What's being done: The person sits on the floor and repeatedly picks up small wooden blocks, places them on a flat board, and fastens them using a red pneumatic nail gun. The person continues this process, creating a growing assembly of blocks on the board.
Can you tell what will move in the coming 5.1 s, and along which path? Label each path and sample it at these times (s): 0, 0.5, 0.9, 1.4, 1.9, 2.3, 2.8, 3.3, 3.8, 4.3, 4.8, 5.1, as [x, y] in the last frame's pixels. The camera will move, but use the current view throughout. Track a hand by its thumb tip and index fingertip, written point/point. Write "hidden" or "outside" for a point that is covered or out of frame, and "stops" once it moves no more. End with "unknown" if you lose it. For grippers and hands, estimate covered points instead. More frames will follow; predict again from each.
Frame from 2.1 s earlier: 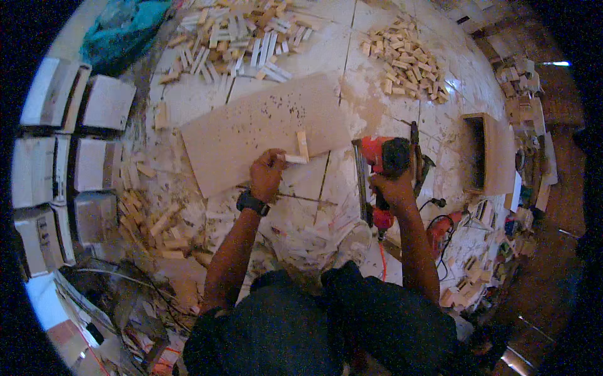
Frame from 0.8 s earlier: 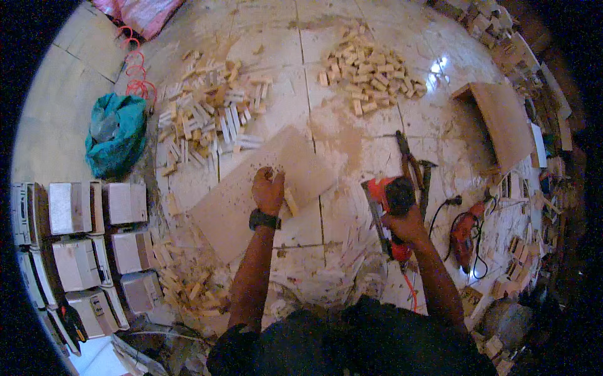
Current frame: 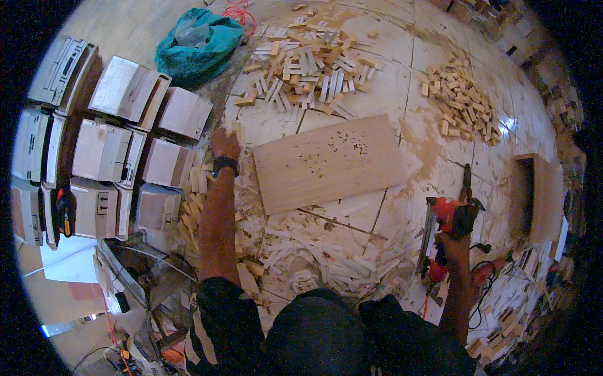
red pneumatic nail gun: [450, 228] [448, 224] [439, 221] [443, 234] [440, 230] [409, 207] [371, 186] [369, 186] [366, 186] [366, 184] [364, 185] [367, 181]
small wooden block: [237, 132] [249, 140] stops
small wooden block: hidden hidden [250, 170] [348, 173] stops
left hand: [234, 135]/[226, 130] [231, 174]/[228, 166] [257, 174]/[252, 166] [350, 170]/[341, 161] [345, 205]/[344, 200] [336, 171]/[333, 171] [340, 172]/[337, 172] [340, 171]/[339, 172] [341, 170]/[338, 170] stops
right hand: [438, 236]/[446, 225] [435, 234]/[445, 220] [428, 231]/[436, 218] [435, 240]/[442, 229] [429, 239]/[436, 224] [401, 219]/[407, 199] [365, 197]/[367, 178] [358, 193]/[360, 178] [352, 184]/[354, 170] [352, 184]/[355, 173] [345, 184]/[353, 172] [354, 182]/[360, 175]

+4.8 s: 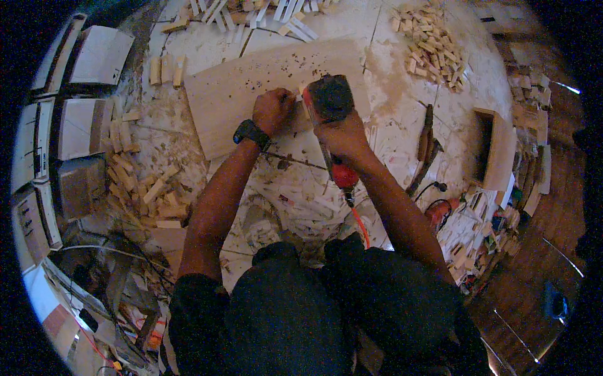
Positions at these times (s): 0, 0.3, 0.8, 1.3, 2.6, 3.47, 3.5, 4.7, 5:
red pneumatic nail gun: [331, 118] [331, 112] [402, 137] [413, 161] [404, 164] [402, 165] [403, 165] [354, 138] [339, 134]
thin white strip: hidden hidden hidden hidden hidden [253, 150] [263, 146] [293, 108] [293, 108]
left hand: [294, 97]/[289, 98] [294, 96]/[287, 95] [292, 94]/[286, 92] [228, 147]/[224, 137] [299, 155]/[288, 146] [251, 154]/[253, 156] [259, 152]/[260, 154] [281, 109]/[268, 98] [284, 108]/[271, 99]
right hand: [308, 117]/[315, 102] [316, 114]/[322, 105] [386, 142]/[393, 132] [402, 166]/[409, 157] [391, 171]/[401, 158] [390, 171]/[398, 162] [389, 171]/[397, 162] [346, 152]/[347, 131] [329, 146]/[330, 129]

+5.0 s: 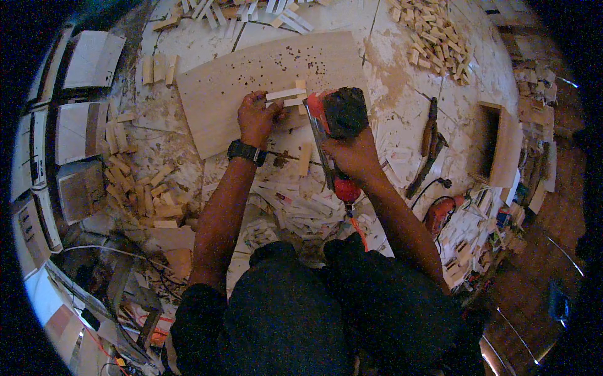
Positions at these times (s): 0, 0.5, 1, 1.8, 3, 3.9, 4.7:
red pneumatic nail gun: [336, 129] [330, 127] [340, 124] [356, 118] [375, 120] [406, 146] [399, 142]
small wooden block: [301, 97] [301, 97] [301, 97] [301, 97] [323, 100] [320, 104] [357, 85]
thin white strip: [285, 93] [287, 93] [289, 92] [305, 98] [305, 97] [284, 94] [319, 84]
thin white strip: [289, 102] [290, 103] [295, 100] [310, 106] [313, 105] [293, 107] hidden
left hand: [280, 103]/[266, 94] [283, 103]/[267, 94] [284, 103]/[270, 96] [303, 105]/[304, 111] [305, 104]/[305, 106] [285, 103]/[284, 101] [316, 85]/[313, 82]
right hand: [326, 142]/[327, 124] [319, 140]/[319, 121] [326, 131]/[330, 115] [344, 125]/[349, 109] [360, 128]/[366, 117] [402, 149]/[402, 138] [398, 139]/[396, 138]

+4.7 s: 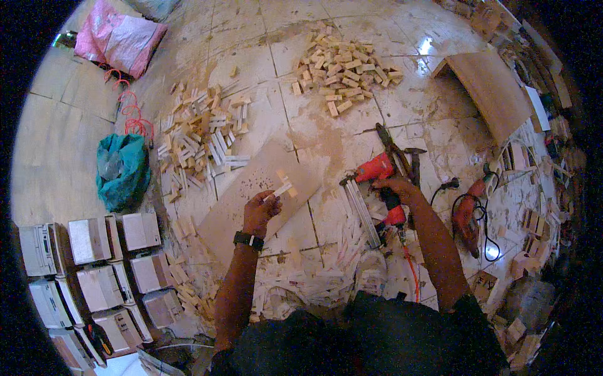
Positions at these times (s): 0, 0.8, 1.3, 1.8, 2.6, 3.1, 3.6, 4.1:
red pneumatic nail gun: [378, 185] [382, 183] [389, 180] [382, 184] [377, 186] [375, 188] stops
small wooden block: [286, 182] [185, 226] stops
thin white strip: [278, 192] [263, 209] [263, 209] [263, 209] [271, 193] [264, 133] hidden hidden
left hand: [272, 197]/[273, 194] [211, 250]/[207, 248] [226, 287]/[219, 283] [274, 259]/[260, 253] [268, 199]/[263, 195] [267, 144]/[259, 139] [267, 116]/[263, 109] [268, 105]/[264, 91]
right hand: [374, 184]/[375, 183] [382, 178]/[382, 176] [387, 178]/[388, 178] [378, 180]/[380, 181] [374, 185]/[378, 177] [373, 190]/[377, 180] [375, 196]/[377, 183] [377, 195]/[377, 185]

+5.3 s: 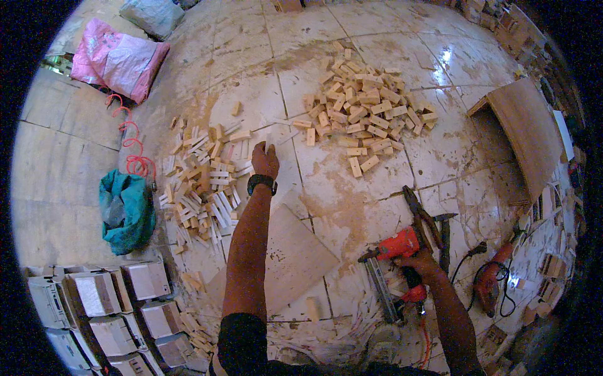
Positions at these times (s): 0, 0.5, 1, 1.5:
bunch of thin white strips: [267, 144] [276, 146] [284, 151] [210, 273]
left hand: [275, 149]/[265, 143] [284, 155]/[266, 144] [292, 159]/[288, 153] [218, 281]/[216, 270]
right hand: [396, 263]/[400, 249] [397, 264]/[399, 250] [399, 260]/[403, 241] [408, 257]/[422, 242]

